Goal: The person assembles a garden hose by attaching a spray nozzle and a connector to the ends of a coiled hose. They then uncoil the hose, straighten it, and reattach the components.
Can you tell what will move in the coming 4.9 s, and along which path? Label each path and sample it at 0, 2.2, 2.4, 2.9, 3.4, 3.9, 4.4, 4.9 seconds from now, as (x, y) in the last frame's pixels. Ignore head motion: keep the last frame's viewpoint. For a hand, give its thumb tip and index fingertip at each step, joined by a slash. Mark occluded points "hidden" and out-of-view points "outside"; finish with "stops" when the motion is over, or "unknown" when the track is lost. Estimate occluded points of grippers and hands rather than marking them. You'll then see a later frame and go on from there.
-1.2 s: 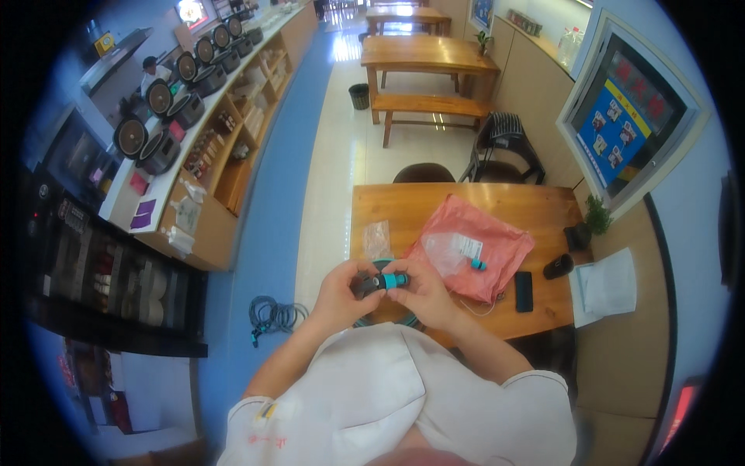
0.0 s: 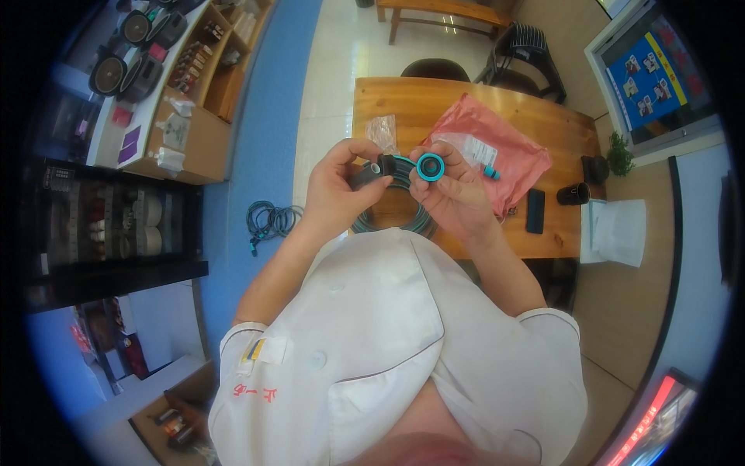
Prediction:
dark green garden hose, loosely coiled: (363, 176) (394, 185) (393, 181) (386, 183) (378, 192) (366, 197) (366, 192) (354, 186)
teal tap adapter: (431, 167) (422, 173) (425, 172) (425, 180) (416, 191) (419, 194) (421, 191) (428, 181)
black rubber adapter sleeve: (387, 164) (423, 175) (421, 175) (414, 178) (397, 190) (384, 196) (384, 190) (393, 178)
left hand: (385, 183)/(378, 152) (398, 189)/(398, 179) (396, 187)/(398, 178) (392, 185)/(391, 177) (378, 187)/(378, 183) (366, 193)/(374, 187) (368, 189)/(366, 182) (369, 186)/(368, 180)
right hand: (443, 180)/(436, 148) (441, 168)/(419, 155) (436, 173)/(422, 157) (415, 193)/(413, 167) (398, 204)/(393, 179) (387, 215)/(383, 186) (386, 204)/(388, 178) (388, 193)/(395, 171)

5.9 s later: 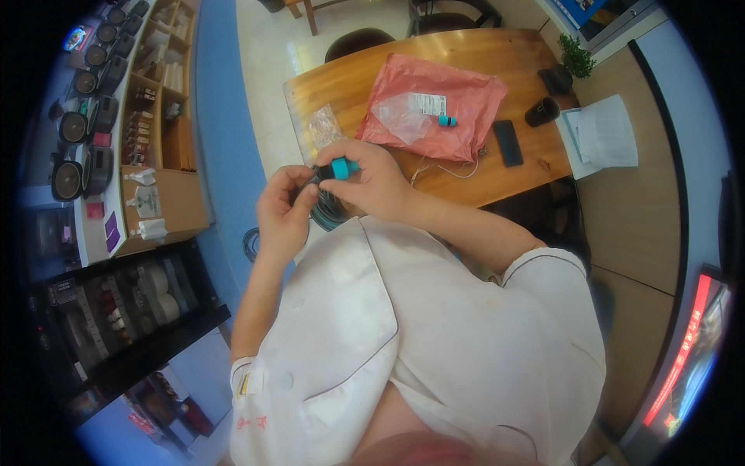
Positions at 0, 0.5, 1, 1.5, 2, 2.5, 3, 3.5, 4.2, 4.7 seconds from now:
dark green garden hose, loosely coiled: (302, 188) (301, 202) (305, 213) (312, 209) (315, 189) (318, 180) (324, 173) (321, 175) (319, 173) (299, 183)
teal tap adapter: (343, 168) (438, 137) (435, 125) stops
teal hose connector with black band: (447, 121) (447, 121) (453, 119) (439, 105) (407, 109) (348, 133) (339, 144) (341, 149) stops
black rubber adapter sleeve: (325, 172) (430, 139) (427, 137) stops
left hand: (313, 186)/(313, 177) (295, 195)/(306, 197) (309, 217)/(309, 211) (312, 211)/(317, 203) (318, 192)/(322, 178) (324, 183)/(325, 167) (330, 175)/(332, 162) (328, 176)/(328, 165) (326, 173)/(327, 162) (320, 176)/(314, 167)
right hand: (331, 184)/(330, 163) (428, 140)/(430, 137) (432, 131)/(433, 124) (433, 118)/(432, 105) (403, 123)/(403, 101) (361, 143)/(347, 115) (365, 129)/(342, 132) (343, 162)/(341, 129) (347, 163)/(343, 137) (350, 166)/(346, 135)

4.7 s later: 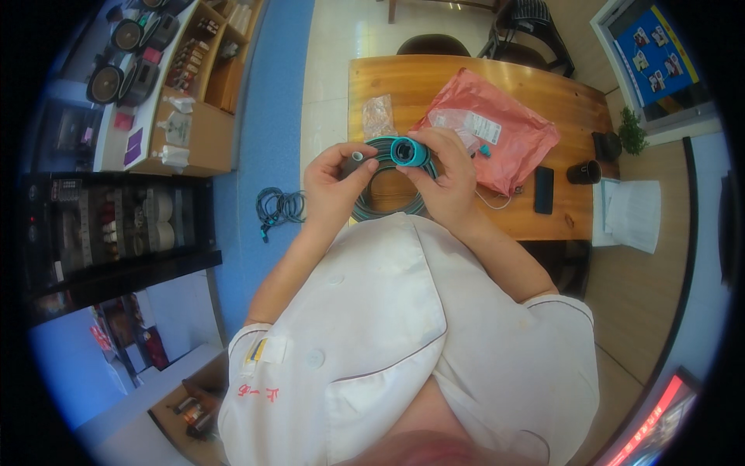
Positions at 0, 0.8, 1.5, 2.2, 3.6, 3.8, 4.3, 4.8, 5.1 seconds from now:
dark green garden hose, loosely coiled: (352, 163) (361, 183) (307, 188) (318, 204) (400, 178) (399, 178) (402, 176) (405, 180) (398, 186)
teal tap adapter: (484, 150) (484, 150) (484, 150) (482, 149) (439, 152) (435, 156) (439, 161) (434, 169) (429, 173)
teal hose connector with black band: (409, 151) (398, 174) (500, 152) hidden (492, 154) stops
left hand: (374, 163)/(372, 153) (382, 184)/(374, 176) (321, 184)/(320, 186) (318, 208)/(325, 202) (398, 184)/(403, 178) (397, 186)/(402, 179) (397, 182)/(403, 173) (400, 185)/(404, 176) (400, 187)/(400, 180)
right hand: (406, 165)/(414, 135) (395, 186)/(395, 157) (494, 154)/(501, 152) (483, 153)/(480, 148) (437, 166)/(429, 139) (435, 170)/(426, 142) (431, 176)/(425, 150) (429, 182)/(427, 157) (428, 188)/(419, 161)

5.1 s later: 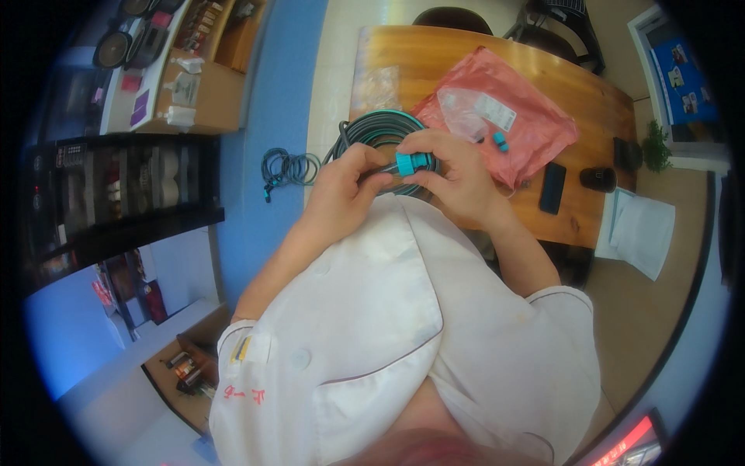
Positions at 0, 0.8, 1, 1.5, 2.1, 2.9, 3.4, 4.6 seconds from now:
dark green garden hose, loosely coiled: (380, 171) (396, 154) (395, 153) (319, 160) (289, 177) (286, 166) (282, 177) (344, 146)
teal tap adapter: (412, 163) (420, 145) (416, 144) (487, 149) (481, 144) stops
teal hose connector with black band: (502, 141) (502, 141) (502, 141) (502, 141) (501, 138) (466, 113) (450, 121) (378, 146)
left hand: (382, 173)/(382, 165) (400, 164)/(399, 146) (395, 164)/(396, 146) (320, 169)/(330, 156) (295, 188)/(298, 176) (296, 173)/(299, 175) (291, 180)/(295, 180) (369, 158)/(366, 136)
right hand: (411, 177)/(404, 147) (443, 133)/(421, 137) (438, 133)/(417, 133) (475, 145)/(481, 142) (502, 143)/(503, 134) (446, 125)/(451, 101) (433, 136)/(439, 109) (384, 167)/(386, 132)

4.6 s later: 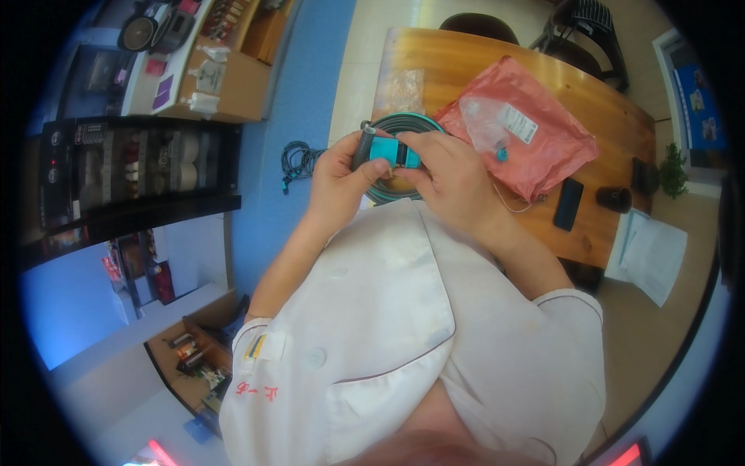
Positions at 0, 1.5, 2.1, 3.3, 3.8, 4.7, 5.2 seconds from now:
dark green garden hose, loosely coiled: (363, 148) (374, 165) (379, 160) (389, 161) (371, 136) (391, 157) (420, 174)
teal hose connector with black band: (395, 153) (390, 175) (397, 173) (404, 171) (446, 155) (506, 178) (503, 162)
left hand: (387, 162)/(386, 140) (412, 198)/(408, 154) (417, 196)/(409, 157) (419, 189)/(415, 162) (375, 145)/(382, 135) (390, 167)/(392, 168) (425, 177)/(427, 155)
right hand: (401, 172)/(405, 138) (419, 169)/(398, 190) (419, 164)/(395, 185) (428, 162)/(392, 166) (460, 140)/(443, 141) (510, 164)/(505, 167) (427, 164)/(423, 164)

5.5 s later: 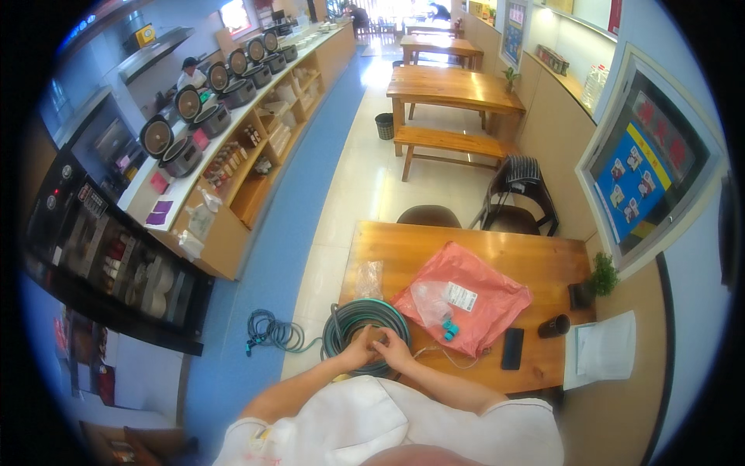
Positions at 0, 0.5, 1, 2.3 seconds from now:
dark green garden hose, loosely coiled: (375, 343) (410, 345) (432, 378) (354, 395)
left hand: (376, 352)/(369, 321) (311, 371)/(312, 369) (370, 362)/(370, 360) (280, 389)/(287, 391)
right hand: (375, 340)/(378, 333) (521, 287)/(525, 280) (548, 271)/(556, 263) (380, 398)/(387, 383)

